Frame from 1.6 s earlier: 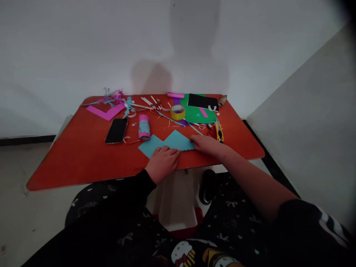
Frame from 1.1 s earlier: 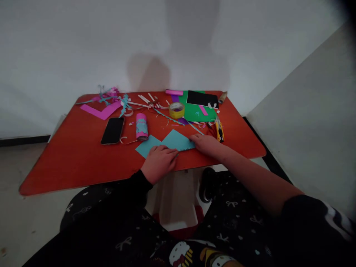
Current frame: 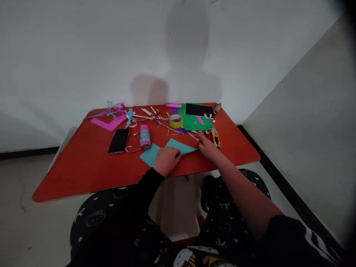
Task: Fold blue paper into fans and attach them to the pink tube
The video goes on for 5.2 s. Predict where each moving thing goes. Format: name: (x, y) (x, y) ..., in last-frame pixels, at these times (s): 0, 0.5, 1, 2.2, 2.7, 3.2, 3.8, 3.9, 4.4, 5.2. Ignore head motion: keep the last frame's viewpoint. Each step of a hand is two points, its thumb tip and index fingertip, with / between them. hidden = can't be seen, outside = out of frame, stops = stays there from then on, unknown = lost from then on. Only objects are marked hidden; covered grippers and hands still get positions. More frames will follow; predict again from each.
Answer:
pleated blue paper sheet: (181, 148) (181, 140) (179, 140) (181, 143) (180, 149) (181, 152) (182, 149) (182, 149) (183, 151) (186, 147)
left hand: (181, 156)/(180, 156) (172, 144)/(173, 139) (171, 144)/(171, 140) (174, 146)/(173, 146) (178, 151)/(177, 150) (180, 153)/(179, 153) (177, 153)/(180, 150) (175, 153)/(180, 149) (175, 154)/(180, 151) (172, 154)/(178, 147)
right hand: (199, 142)/(194, 137) (191, 140)/(188, 138) (189, 141)/(188, 137) (189, 144)/(188, 145) (183, 151)/(183, 148) (182, 153)/(180, 151) (187, 150)/(183, 149) (187, 149)/(183, 148) (190, 151)/(192, 152) (199, 148)/(204, 146)

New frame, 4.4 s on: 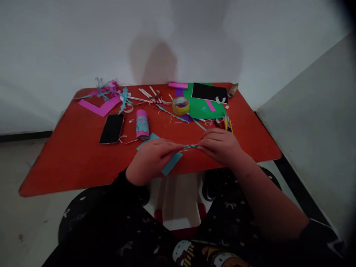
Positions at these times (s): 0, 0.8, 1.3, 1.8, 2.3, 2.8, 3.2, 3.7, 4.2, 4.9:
pleated blue paper sheet: (189, 147) (192, 142) (183, 147) (183, 146) (181, 151) (181, 154) (185, 161) (184, 167) (183, 168) (189, 155)
left hand: (178, 151)/(185, 147) (174, 151)/(182, 141) (177, 152)/(183, 140) (177, 150)/(179, 145) (185, 157)/(186, 147) (183, 154)/(188, 149) (189, 150)/(188, 153) (187, 150)/(187, 154) (186, 155)/(188, 156) (183, 159)/(188, 154)
right hand: (197, 148)/(199, 149) (209, 145)/(216, 142) (188, 150)/(186, 146) (189, 150)/(188, 144) (192, 151)/(186, 151) (191, 151)/(184, 149) (194, 148)/(191, 148) (191, 150)/(187, 151) (191, 157)/(184, 155) (191, 158)/(187, 153)

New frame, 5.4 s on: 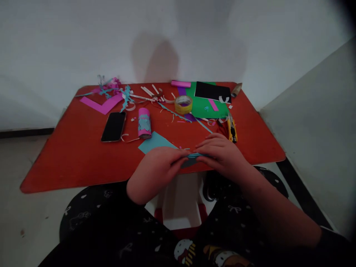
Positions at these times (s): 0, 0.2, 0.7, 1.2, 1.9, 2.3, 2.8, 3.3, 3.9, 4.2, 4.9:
pleated blue paper sheet: (192, 157) (192, 158) (192, 159) (191, 161) (190, 162) (188, 162) (189, 167) (194, 159) (197, 165) (197, 166) (192, 158)
left hand: (186, 160)/(191, 154) (187, 160)/(192, 156) (187, 161)/(189, 161) (188, 163)/(190, 161) (185, 161)/(187, 162) (184, 159)/(187, 162) (185, 161)/(188, 162) (188, 164)/(193, 156) (186, 168)/(196, 163) (186, 168)/(195, 162) (185, 159)/(188, 151)
right hand: (196, 158)/(193, 155) (196, 160)/(193, 155) (196, 159)/(202, 159) (195, 161)/(201, 162) (200, 162)/(201, 159) (198, 162)/(199, 158) (200, 162)/(199, 158) (203, 161)/(197, 156) (207, 164)/(198, 160) (206, 167)/(195, 158) (201, 156)/(196, 153)

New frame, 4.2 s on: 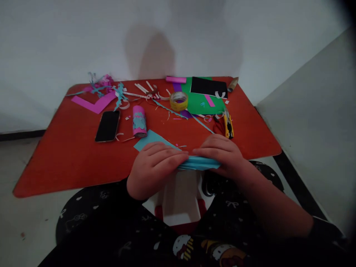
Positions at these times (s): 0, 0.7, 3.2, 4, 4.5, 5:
pleated blue paper sheet: (192, 163) (188, 155) (177, 171) (186, 151) (185, 151) (187, 155)
left hand: (181, 166)/(190, 159) (180, 157)/(184, 149) (187, 153)/(190, 163) (182, 159)/(181, 146) (181, 155)/(182, 152) (185, 159)/(185, 154)
right hand: (201, 165)/(190, 155) (196, 154)/(192, 150) (199, 145)/(190, 146) (195, 149)/(191, 146) (197, 148)/(192, 147) (189, 157)/(187, 156)

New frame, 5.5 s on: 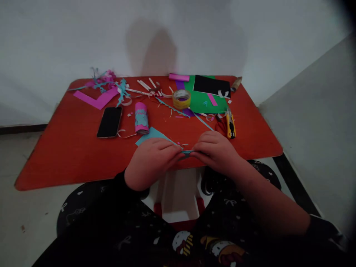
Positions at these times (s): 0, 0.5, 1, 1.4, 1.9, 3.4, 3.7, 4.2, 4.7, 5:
pleated blue paper sheet: (187, 154) (187, 158) (184, 156) (184, 144) (182, 141) (185, 138) (186, 136) (183, 129) (184, 138) (184, 139)
left hand: (185, 156)/(179, 153) (181, 158)/(167, 162) (181, 154)/(168, 160) (174, 146)/(175, 142) (173, 141)/(174, 138) (180, 143)/(178, 139) (183, 147)/(183, 140) (179, 144)/(181, 139) (184, 146)/(183, 146) (183, 149)/(183, 151)
right hand: (190, 154)/(194, 155) (199, 156)/(205, 159) (196, 154)/(194, 154) (197, 146)/(196, 143) (191, 149)/(190, 135) (195, 139)/(195, 139) (194, 140)/(193, 141) (197, 133)/(196, 134) (188, 145)/(189, 145) (188, 152)/(188, 149)

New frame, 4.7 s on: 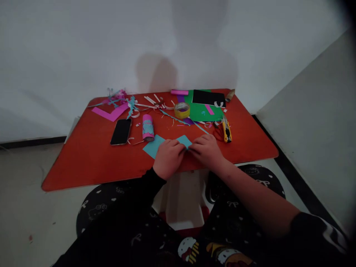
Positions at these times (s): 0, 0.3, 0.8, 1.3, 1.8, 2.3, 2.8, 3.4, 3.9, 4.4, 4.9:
pleated blue paper sheet: (185, 142) (185, 144) (185, 144) (186, 145) (187, 147) (188, 148) (187, 147) (186, 150) (188, 150) (185, 149) (189, 142)
left hand: (185, 150)/(184, 150) (185, 153)/(185, 155) (183, 153)/(186, 154) (185, 152)/(185, 152) (185, 156)/(185, 156) (184, 155)/(184, 154) (184, 155)/(181, 151) (183, 155)/(188, 139) (182, 154)/(188, 139) (179, 154)/(183, 139) (183, 145)/(187, 138)
right hand: (189, 149)/(189, 149) (189, 155)/(189, 153) (190, 153)/(188, 153) (191, 153)/(190, 153) (192, 156)/(192, 157) (191, 157)/(192, 155) (191, 157)/(193, 156) (192, 158)/(196, 157) (194, 158)/(199, 157) (195, 157)/(198, 156) (198, 151)/(191, 139)

